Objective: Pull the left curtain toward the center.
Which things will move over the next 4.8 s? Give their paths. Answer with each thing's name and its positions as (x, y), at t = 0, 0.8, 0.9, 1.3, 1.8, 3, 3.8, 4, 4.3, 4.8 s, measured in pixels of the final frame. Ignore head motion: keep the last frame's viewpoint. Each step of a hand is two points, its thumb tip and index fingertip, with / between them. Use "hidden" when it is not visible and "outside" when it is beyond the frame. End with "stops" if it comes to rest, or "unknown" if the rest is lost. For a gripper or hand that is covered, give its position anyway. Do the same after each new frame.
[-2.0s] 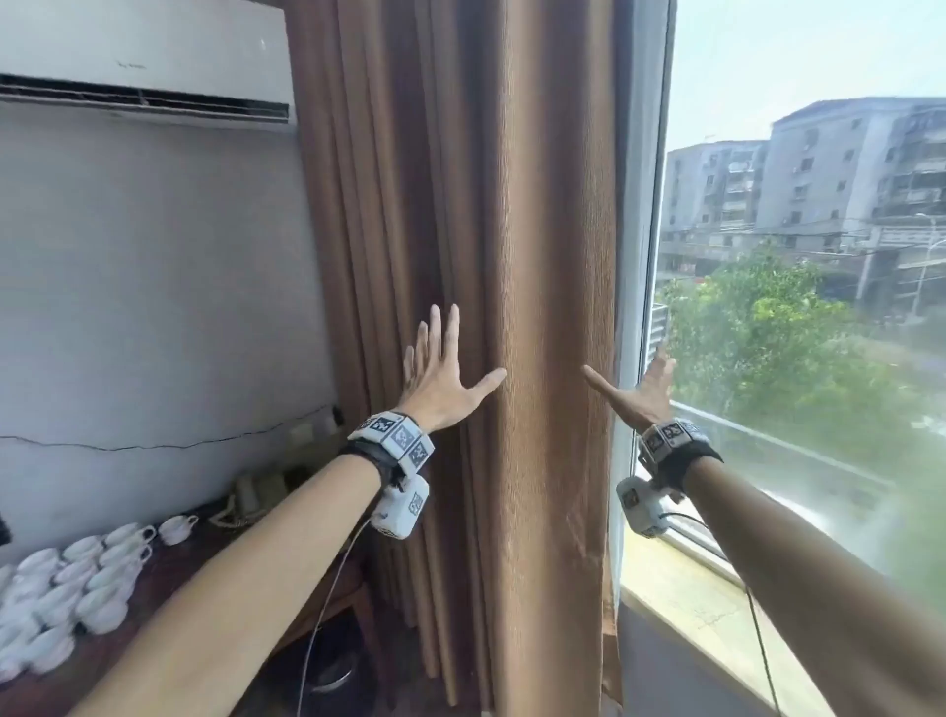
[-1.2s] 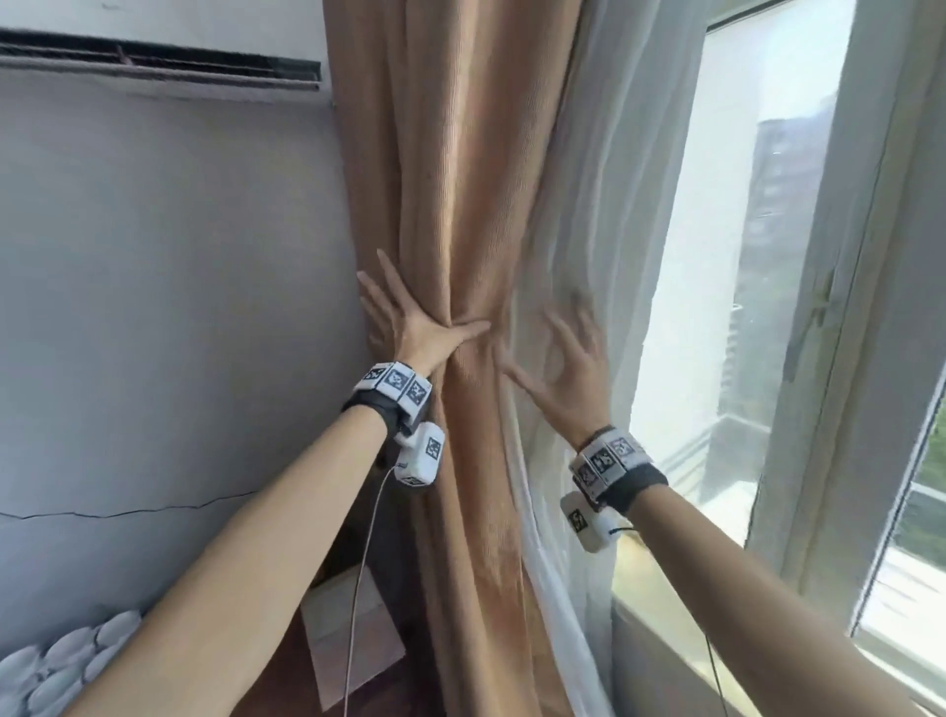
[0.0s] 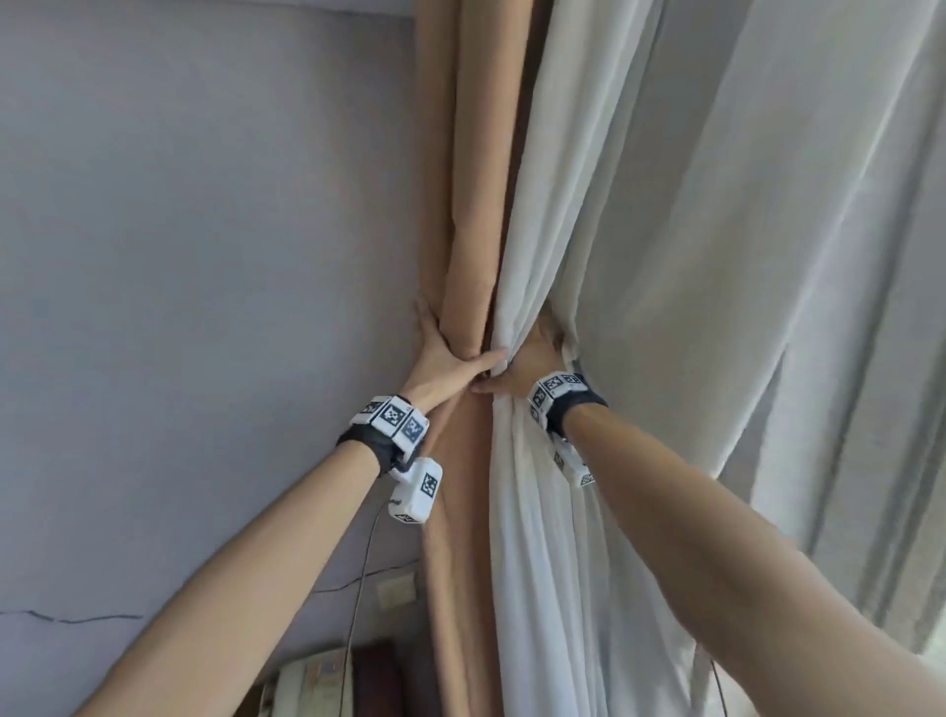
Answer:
brown curtain: (466, 318) (462, 332) (466, 341) (488, 357) (469, 318) (480, 345) (564, 487) (647, 537) (665, 561) (490, 470)
white sheer curtain: (540, 333) (576, 368) (580, 379) (629, 393) (536, 331) (551, 367) (701, 485) (740, 525) (737, 557) (608, 522)
left hand: (506, 352)/(420, 299) (492, 369)/(445, 343) (492, 379)/(450, 347) (534, 397)/(438, 298) (480, 332)/(447, 265) (511, 381)/(456, 304) (575, 508)/(527, 424) (667, 577)/(612, 464) (819, 632)/(593, 449) (524, 472)/(511, 478)
right hand: (459, 387)/(506, 316) (586, 469)/(639, 405) (628, 437)/(730, 372) (581, 374)/(674, 280) (477, 330)/(526, 272) (523, 374)/(581, 319) (665, 501)/(750, 423) (693, 558)/(703, 506) (692, 613)/(683, 642) (657, 504)/(751, 425)

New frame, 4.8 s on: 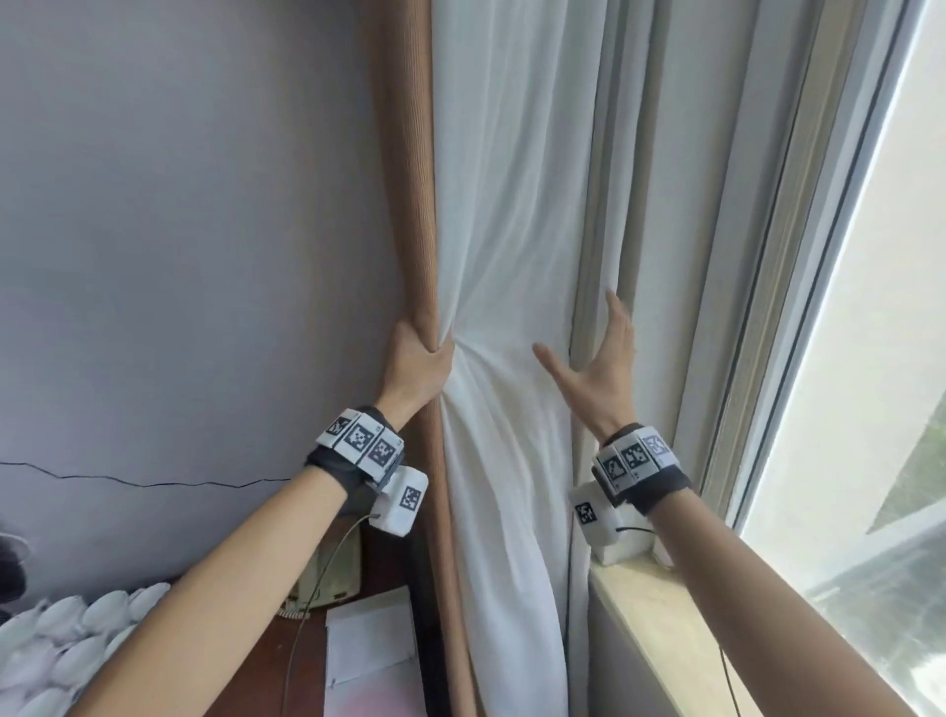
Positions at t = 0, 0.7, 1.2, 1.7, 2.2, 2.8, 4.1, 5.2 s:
brown curtain: (424, 322) (420, 321) (415, 295) (400, 296) (462, 311) (498, 349) (445, 301) (496, 334)
white sheer curtain: (503, 355) (495, 336) (482, 320) (482, 319) (512, 327) (590, 339) (505, 331) (562, 342)
left hand: (450, 328)/(442, 332) (464, 326)/(449, 350) (446, 303)/(434, 306) (432, 305)/(413, 314) (514, 301)/(500, 297) (461, 297)/(390, 266) (494, 306)/(473, 299) (532, 326)/(531, 307)
right hand: (538, 345)/(611, 294) (496, 341)/(487, 327) (468, 368)/(489, 315) (499, 310)/(511, 304) (455, 386)/(481, 313) (540, 371)/(547, 341) (535, 331)/(594, 298) (518, 384)/(527, 356)

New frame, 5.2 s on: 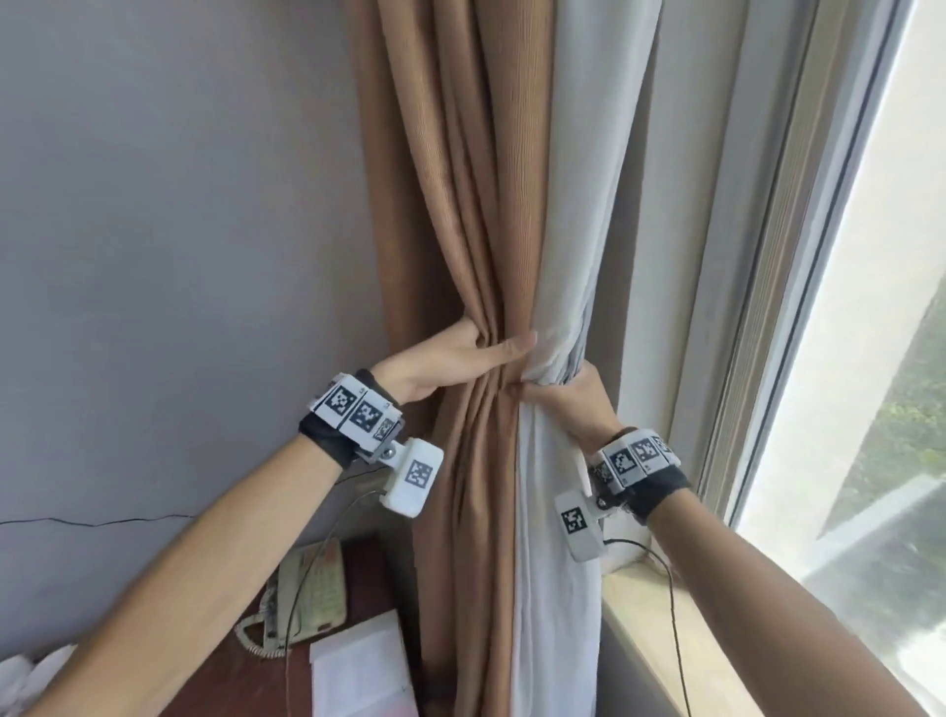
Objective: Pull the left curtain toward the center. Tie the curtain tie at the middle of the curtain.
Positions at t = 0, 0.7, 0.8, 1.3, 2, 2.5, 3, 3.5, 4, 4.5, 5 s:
brown curtain: (488, 347) (525, 352) (512, 355) (428, 335) (367, 330) (371, 325) (437, 320) (416, 324) (428, 371) (431, 412) (465, 426)
white sheer curtain: (557, 352) (604, 354) (590, 357) (489, 356) (436, 348) (436, 347) (509, 349) (482, 351) (480, 368) (488, 417) (528, 430)
left hand: (528, 338)/(524, 317) (493, 279)/(501, 297) (491, 299)/(505, 315) (475, 361)/(459, 331) (413, 359)/(424, 348) (423, 352)/(421, 338) (486, 358)/(486, 344) (457, 356)/(463, 336) (474, 352)/(481, 346) (449, 500)/(418, 447) (543, 563)/(534, 538)
right hand: (512, 399)/(520, 368) (550, 402)/(572, 349) (534, 394)/(566, 347) (451, 409)/(450, 377) (421, 381)/(445, 333) (423, 382)/(419, 366) (495, 370)/(585, 316) (468, 393)/(469, 364) (435, 410)/(441, 374) (452, 382)/(474, 356) (484, 383)/(506, 357)

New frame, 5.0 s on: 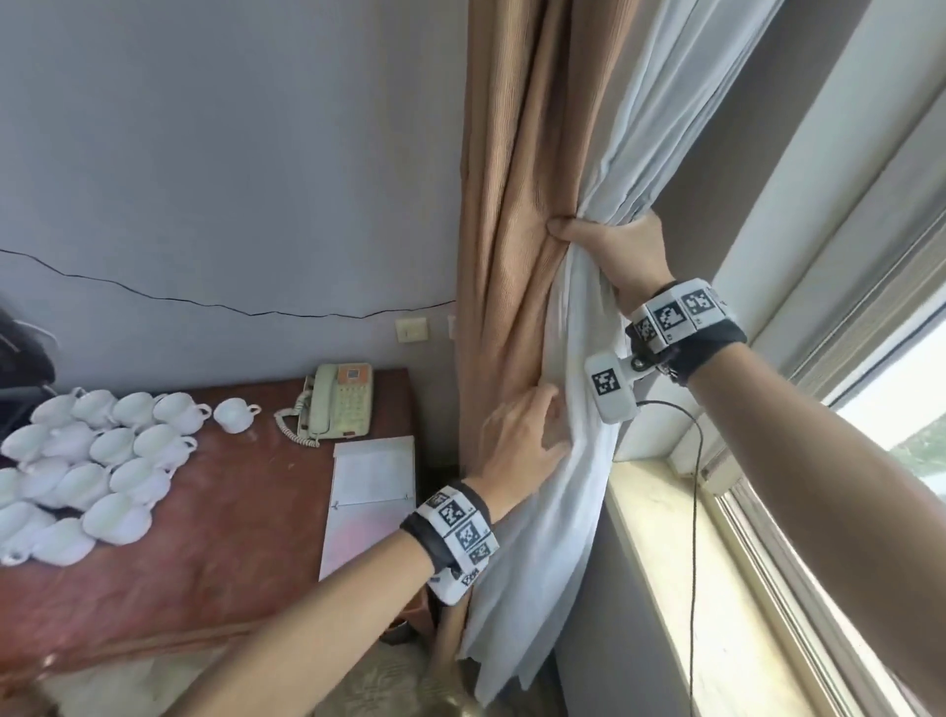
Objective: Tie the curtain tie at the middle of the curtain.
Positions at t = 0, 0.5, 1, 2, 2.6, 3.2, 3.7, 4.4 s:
brown curtain: (514, 273) (523, 294) (522, 301) (516, 311) (516, 309) (515, 306) (492, 308) (494, 312)
white sheer curtain: (587, 296) (590, 308) (582, 315) (588, 322) (590, 319) (586, 316) (560, 319) (582, 324)
brown fabric curtain tie: hidden hidden hidden (528, 420) (531, 427) (508, 493) (464, 462) (497, 439)
left hand: (562, 436)/(559, 411) (564, 430)/(551, 431) (584, 442)/(538, 417) (555, 448)/(516, 418) (563, 460)/(536, 440) (505, 517)/(497, 532) (437, 448)/(446, 451) (525, 429)/(423, 333)
right hand: (550, 224)/(586, 199) (557, 231)/(589, 200) (559, 230)/(597, 195) (558, 235)/(602, 197) (558, 232)/(604, 198) (560, 225)/(603, 193) (531, 229)/(577, 193) (542, 253)/(565, 219)

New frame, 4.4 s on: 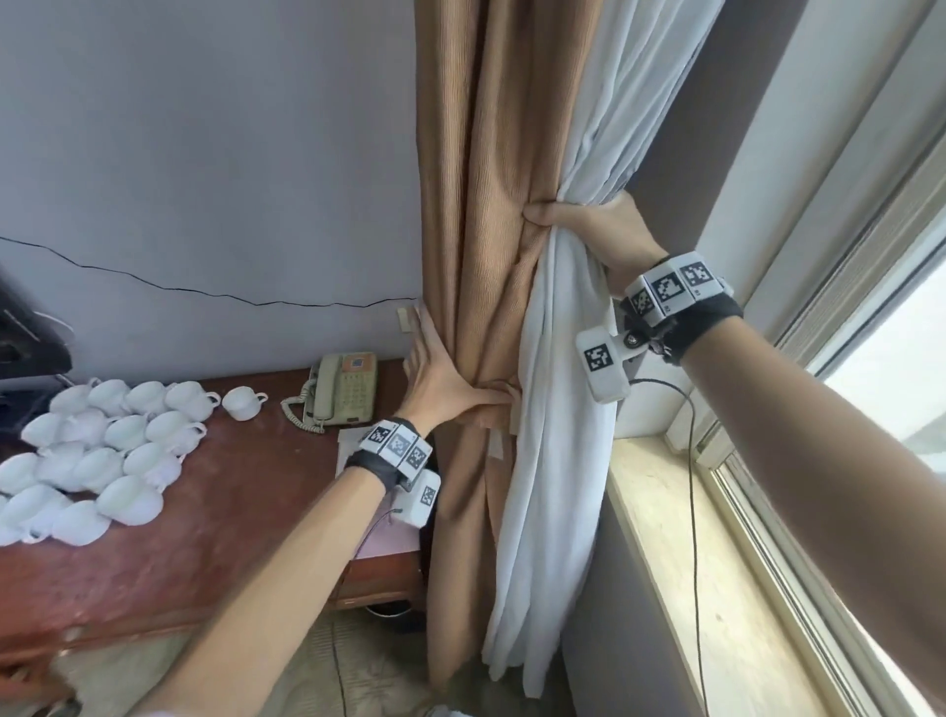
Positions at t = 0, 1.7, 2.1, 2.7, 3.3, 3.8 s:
brown curtain: (485, 281) (482, 296) (497, 295) (518, 294) (546, 290) (513, 301)
white sheer curtain: (569, 288) (563, 326) (580, 325) (604, 322) (571, 491) (547, 510)
brown fabric curtain tie: (491, 407) (475, 425) (489, 420) (508, 413) (522, 425) (494, 431)
left hand: (517, 396)/(419, 307) (491, 404)/(469, 353) unknown
right hand: (527, 218)/(551, 187) (515, 378)/(517, 360) unknown

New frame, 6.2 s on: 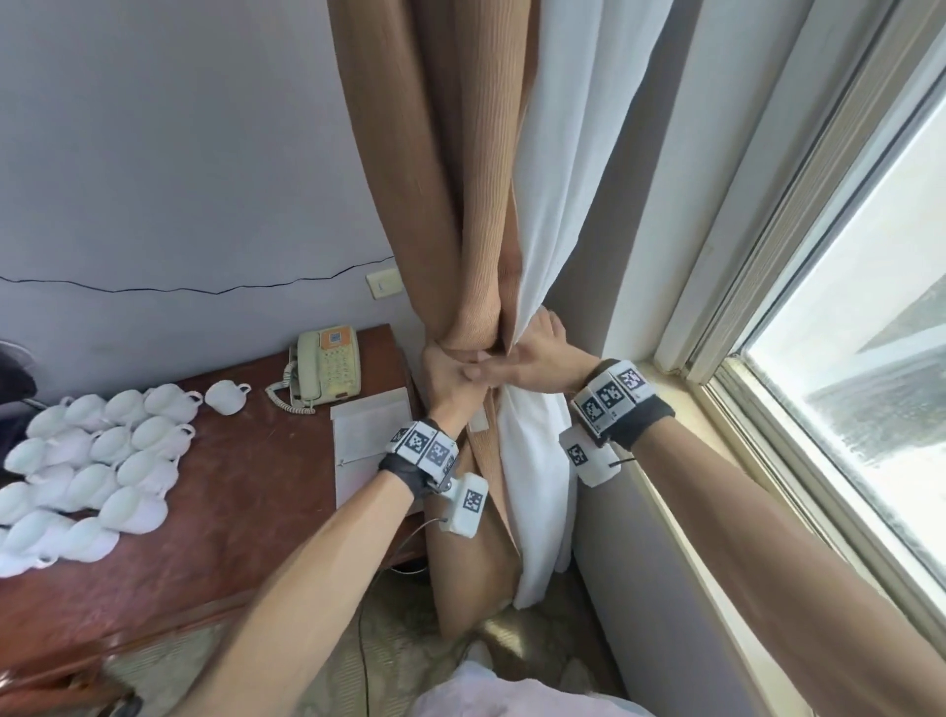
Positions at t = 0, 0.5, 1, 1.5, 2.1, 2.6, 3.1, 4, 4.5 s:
brown curtain: (463, 273) (337, 293) (291, 294) (356, 272) (409, 259) (506, 259) (523, 252) (529, 266) (537, 270)
white sheer curtain: (537, 288) (455, 317) (431, 327) (486, 314) (512, 296) (582, 282) (626, 256) (623, 283) (640, 295)
brown fabric curtain tie: (476, 370) (411, 398) (395, 414) (545, 350) (574, 362) (548, 384) (530, 350) (524, 369) (540, 376)
left hand: (495, 360)/(465, 334) (441, 380)/(428, 349) (419, 401)/(419, 376) (460, 387)/(463, 361) (487, 349)/(469, 323) (555, 344)/(529, 337) (549, 364)/(501, 321) (508, 347)/(497, 341) (541, 362)/(520, 364)
right hand: (461, 362)/(474, 307) (486, 365)/(472, 318) (469, 386)/(441, 361) (520, 360)/(530, 347) (580, 363)/(594, 362) (573, 413)/(544, 400) (554, 364)/(548, 349) (532, 390)/(543, 381) (544, 390)/(576, 386)

